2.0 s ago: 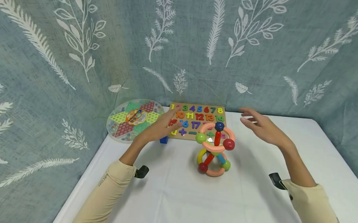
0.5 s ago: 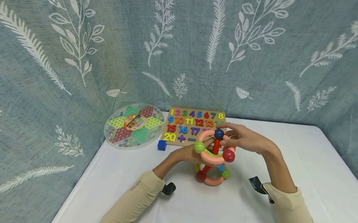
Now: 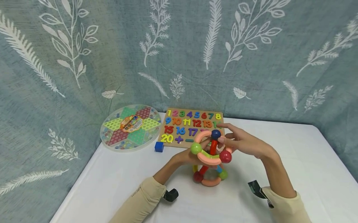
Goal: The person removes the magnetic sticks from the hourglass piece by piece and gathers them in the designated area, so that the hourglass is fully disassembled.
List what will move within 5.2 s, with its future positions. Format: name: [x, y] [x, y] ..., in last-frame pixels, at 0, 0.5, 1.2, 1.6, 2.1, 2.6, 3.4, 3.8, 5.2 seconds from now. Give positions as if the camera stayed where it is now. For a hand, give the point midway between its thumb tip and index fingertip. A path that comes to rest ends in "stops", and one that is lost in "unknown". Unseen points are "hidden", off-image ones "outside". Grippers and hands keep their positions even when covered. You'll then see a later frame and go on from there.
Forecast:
pink curved magnetic stick: [228, 145] [227, 143] [230, 138] [233, 135] [238, 140] [235, 156] stops
right hand: [209, 132] [211, 134] [214, 134] [216, 133] [224, 141] [226, 158] [223, 154] [220, 142] [214, 156]

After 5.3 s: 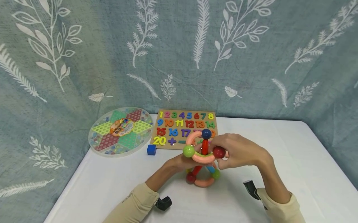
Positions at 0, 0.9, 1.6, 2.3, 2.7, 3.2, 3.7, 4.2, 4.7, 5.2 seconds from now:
red magnetic ball: [219, 152] [241, 132] [223, 143] stops
pink curved magnetic stick: [204, 160] [204, 160] [204, 160] [204, 160] [204, 160] [204, 156] [206, 157] [216, 146] [246, 161] [243, 161]
right hand: [209, 156] [228, 132] [215, 139] [217, 131] [211, 136] [193, 161] [192, 159] [207, 148] [237, 160] [236, 160]

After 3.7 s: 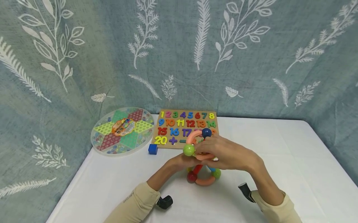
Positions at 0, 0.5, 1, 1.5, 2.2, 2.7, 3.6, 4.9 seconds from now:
pink curved magnetic stick: [205, 157] [214, 146] [245, 161] [243, 161] [241, 158] stops
dark blue magnetic ball: [206, 133] [206, 133] [206, 133] [206, 133] [206, 133] [206, 133] [211, 131] [231, 124]
left hand: [206, 146] [208, 153] [205, 154] [203, 150] [205, 154] [206, 153] [201, 139] [203, 143]
right hand: [192, 158] [206, 148] [236, 160] [236, 160] [230, 156] [219, 134] [197, 134] [216, 125]

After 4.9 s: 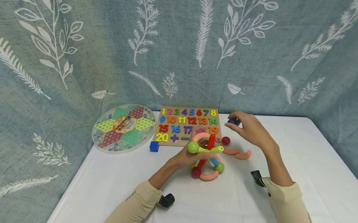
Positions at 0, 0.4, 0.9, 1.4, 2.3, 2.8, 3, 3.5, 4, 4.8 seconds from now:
dark blue magnetic ball: [233, 122] [239, 137] [235, 143] stops
pink curved magnetic stick: [201, 136] [201, 136] [201, 136] [199, 138] [208, 131] [255, 142] [257, 155] [261, 158] [257, 155] [256, 156]
left hand: [205, 142] [205, 146] [206, 147] [210, 147] stops
right hand: [218, 123] [225, 138] [225, 140] [197, 132] [200, 130] [241, 144] [243, 153] [249, 153] [249, 151] [203, 138]

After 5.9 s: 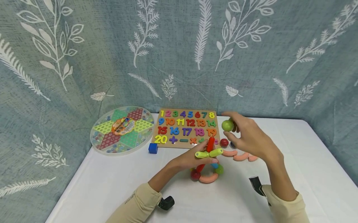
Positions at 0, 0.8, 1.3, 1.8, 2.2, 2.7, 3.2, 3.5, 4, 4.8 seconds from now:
green magnetic ball: [228, 126] [243, 147] [240, 150] stops
lime green magnetic stick: [216, 152] [216, 152] [216, 152] [216, 154] [218, 155] [237, 139] [261, 138] [264, 150] [261, 150] [261, 149]
left hand: [209, 148] [207, 155] [207, 158] [208, 158] stops
right hand: [216, 125] [232, 145] [226, 141] [208, 155] [209, 152] [226, 140] [249, 138] [254, 148] [254, 147] [230, 136]

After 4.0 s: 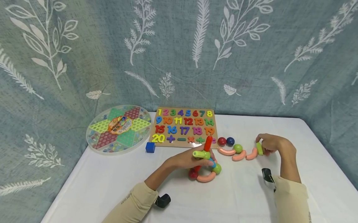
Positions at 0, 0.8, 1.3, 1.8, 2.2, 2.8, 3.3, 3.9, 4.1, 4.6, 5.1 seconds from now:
red magnetic stick: [208, 144] [208, 144] [206, 143] [207, 143] [228, 124] [266, 138] [264, 147] stops
right hand: [252, 145] [228, 135] [200, 147] [197, 146] [216, 126] [256, 139] [257, 144] [257, 145] [252, 141] [220, 133] [191, 154]

